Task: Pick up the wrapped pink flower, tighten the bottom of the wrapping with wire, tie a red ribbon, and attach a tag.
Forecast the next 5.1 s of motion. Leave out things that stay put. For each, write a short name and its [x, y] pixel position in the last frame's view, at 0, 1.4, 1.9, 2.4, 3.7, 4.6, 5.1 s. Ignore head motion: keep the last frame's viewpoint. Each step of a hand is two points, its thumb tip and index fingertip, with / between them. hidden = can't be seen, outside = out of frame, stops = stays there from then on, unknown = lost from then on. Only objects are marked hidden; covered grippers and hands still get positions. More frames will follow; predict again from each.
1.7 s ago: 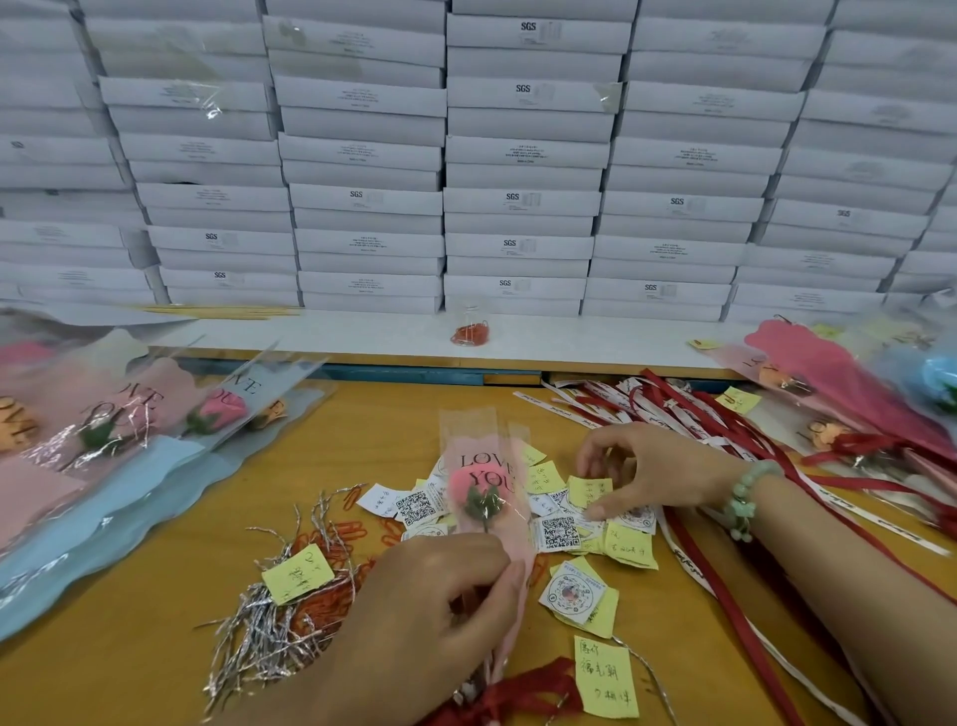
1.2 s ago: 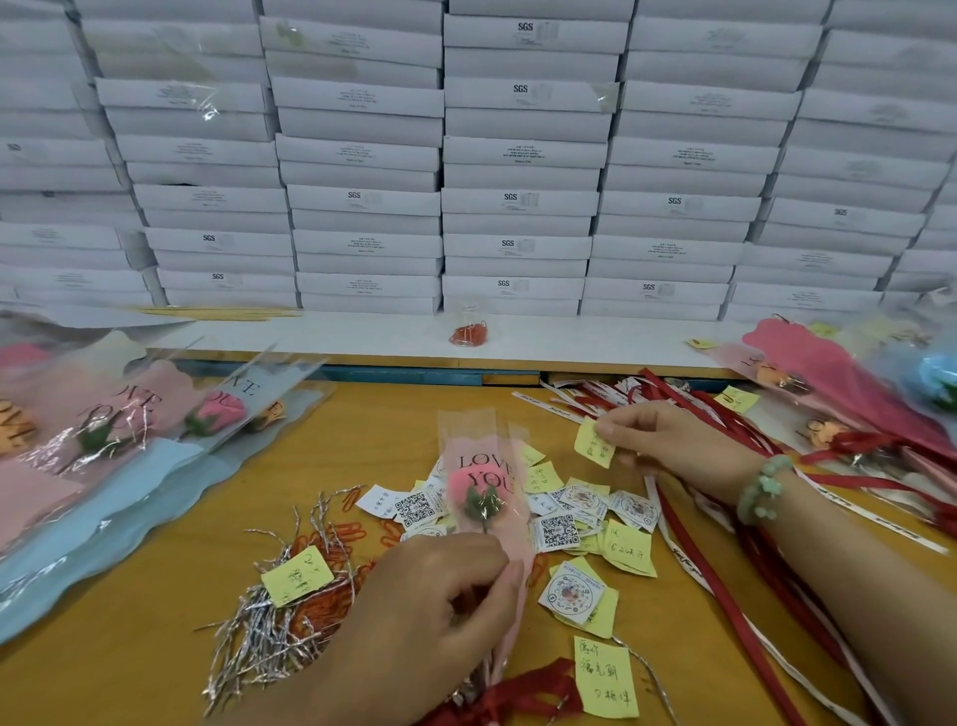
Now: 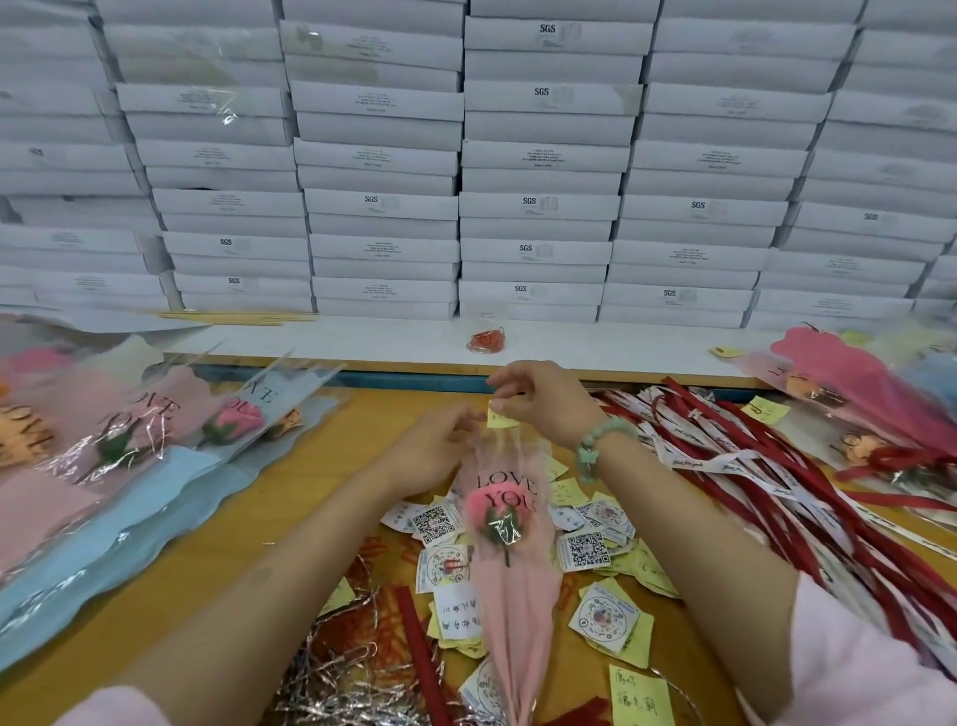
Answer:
pink wrapped rose with red ribbon: [513, 576] [518, 612] [519, 605] stops
yellow handwritten tag: [502, 416] [477, 437] [479, 442] [481, 447] stops
left hand: [473, 434]/[489, 416] [462, 430]/[458, 441] unknown
right hand: [490, 402]/[487, 384] [368, 547]/[355, 504] [371, 533]/[398, 534] [471, 399]/[477, 405] [493, 397]/[495, 397] [488, 405]/[486, 414] [493, 395]/[495, 403]

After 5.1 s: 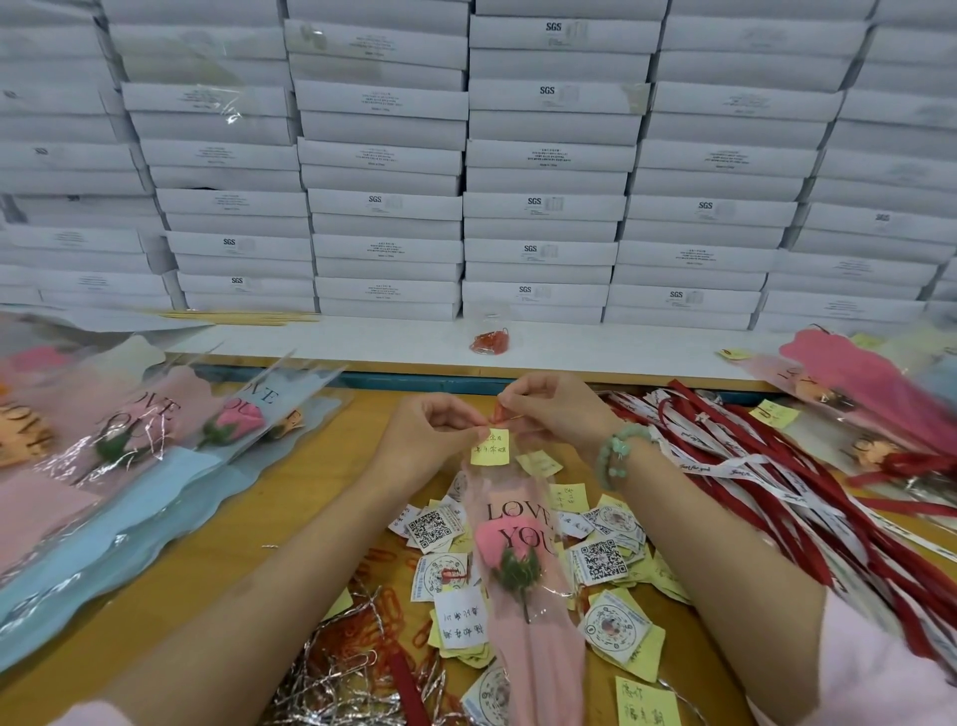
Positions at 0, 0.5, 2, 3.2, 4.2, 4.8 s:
right hand: [497, 397]/[499, 405] [495, 410]/[490, 411] [489, 412]/[494, 400] [494, 409]/[496, 398] [490, 400]/[495, 385] [487, 411]/[489, 400]

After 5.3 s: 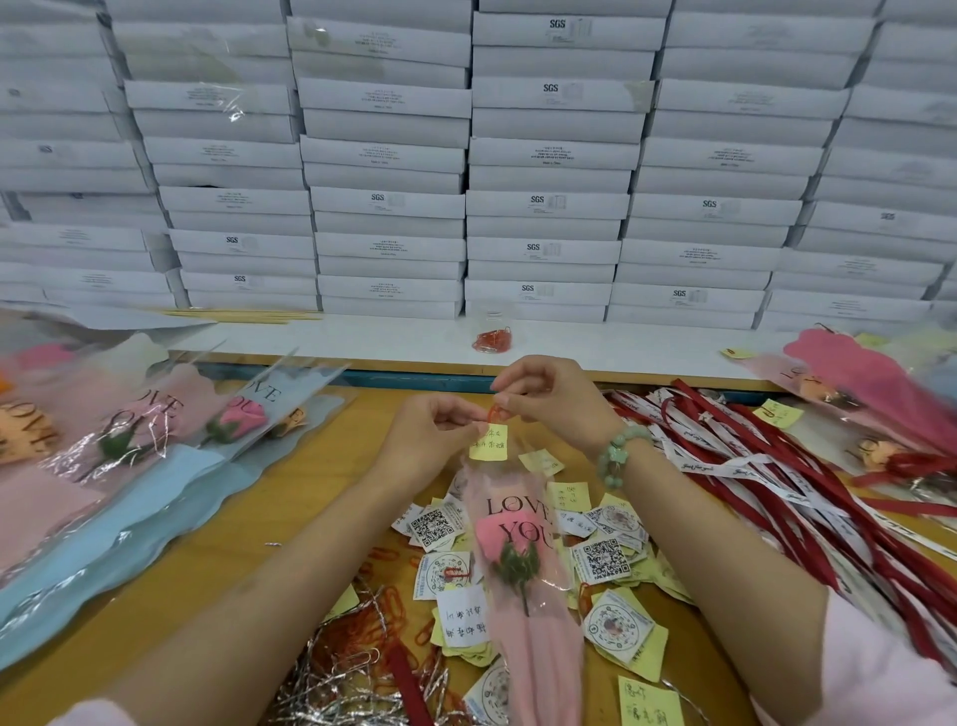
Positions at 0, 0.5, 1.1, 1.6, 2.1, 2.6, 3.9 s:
pink wrapped rose with red ribbon: [526, 600] [527, 600] [523, 598] [522, 599] [523, 601] [528, 600] [518, 558]
yellow handwritten tag: [489, 442] [488, 441] [482, 440] [482, 439] [484, 439] [484, 439] [505, 361]
orange paper clip: [495, 413] [492, 408] [488, 413] [486, 412] [488, 416] [487, 423] [507, 345]
left hand: [487, 428]/[488, 420] [488, 426]/[489, 418] [482, 423]/[479, 414] [482, 423]/[478, 416] [484, 421]/[480, 415] [482, 423]/[476, 412] [533, 561]/[514, 487]
right hand: [494, 397]/[494, 390] [496, 400]/[492, 395] [494, 411]/[488, 406] [490, 408]/[482, 404] [485, 405]/[481, 407] [483, 411]/[481, 410] [516, 347]/[514, 349]

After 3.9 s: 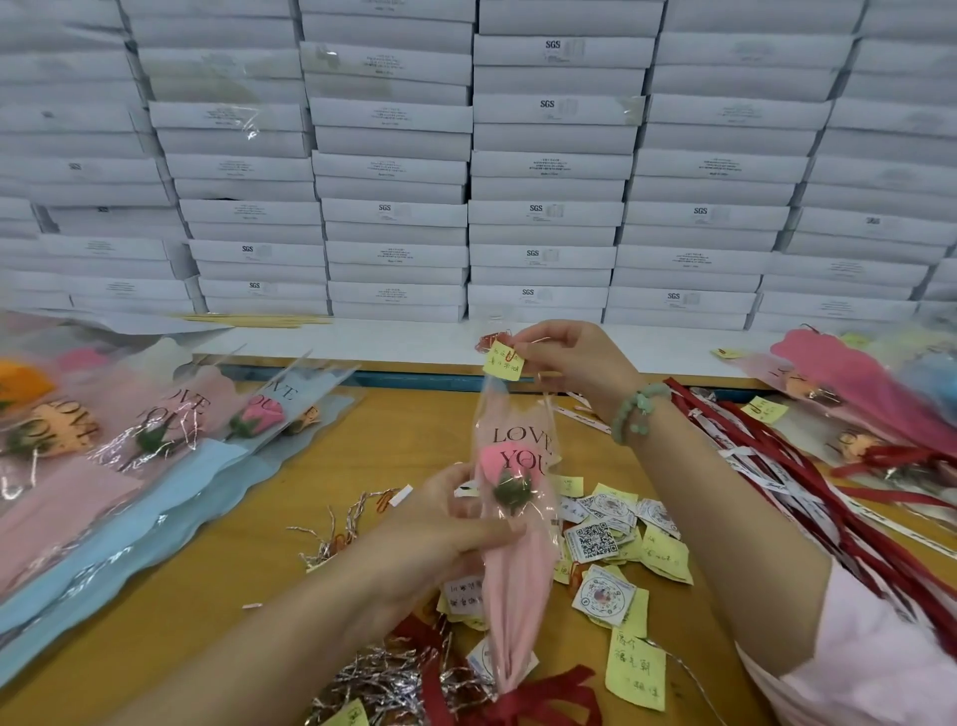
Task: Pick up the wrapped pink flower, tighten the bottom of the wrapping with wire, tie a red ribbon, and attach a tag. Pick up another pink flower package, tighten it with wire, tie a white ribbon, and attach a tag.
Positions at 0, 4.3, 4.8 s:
pink wrapped rose with red ribbon: [516, 539] [943, 335] [943, 335]
yellow handwritten tag: [504, 361] [901, 318] [901, 318]
right hand: [515, 348]/[512, 349] [623, 513]/[639, 543] [621, 512]/[637, 542]

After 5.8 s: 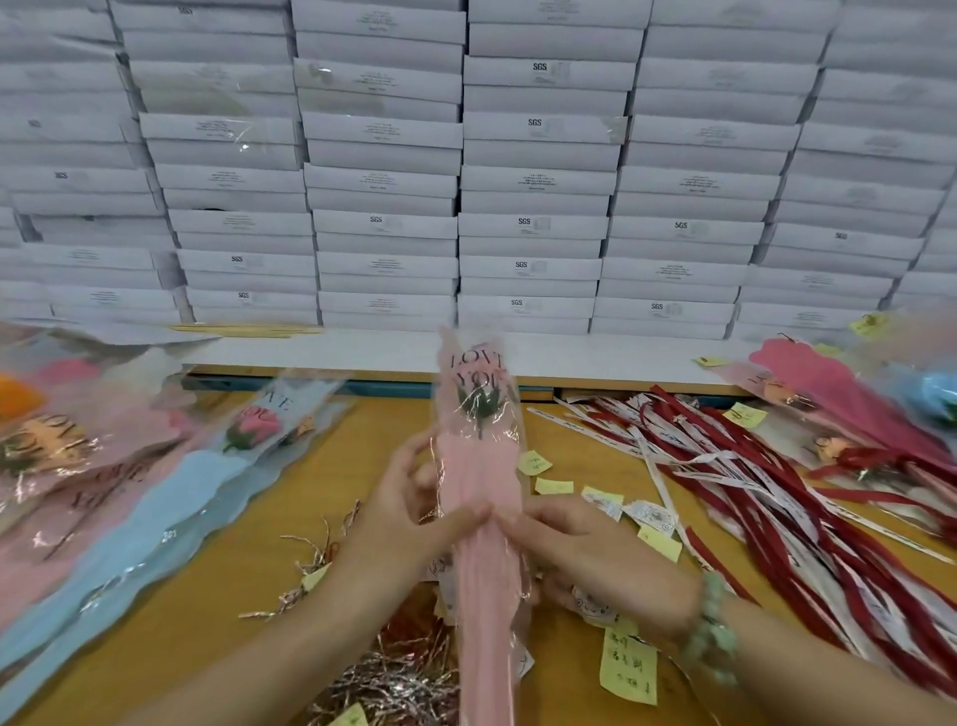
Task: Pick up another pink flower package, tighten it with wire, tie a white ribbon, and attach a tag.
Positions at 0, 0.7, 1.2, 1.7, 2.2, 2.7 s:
pink wrapped rose: [483, 516] [499, 523] [499, 528] [499, 534] stops
left hand: [490, 514]/[455, 429] [493, 558]/[483, 529] [488, 557]/[484, 533] [489, 564]/[488, 544] [492, 574]/[484, 543] [506, 576]/[467, 545]
right hand: [492, 510]/[486, 550] [517, 524]/[505, 519] [513, 545]/[489, 527] [500, 558]/[487, 553] [501, 565]/[484, 557] [496, 553]/[478, 553]

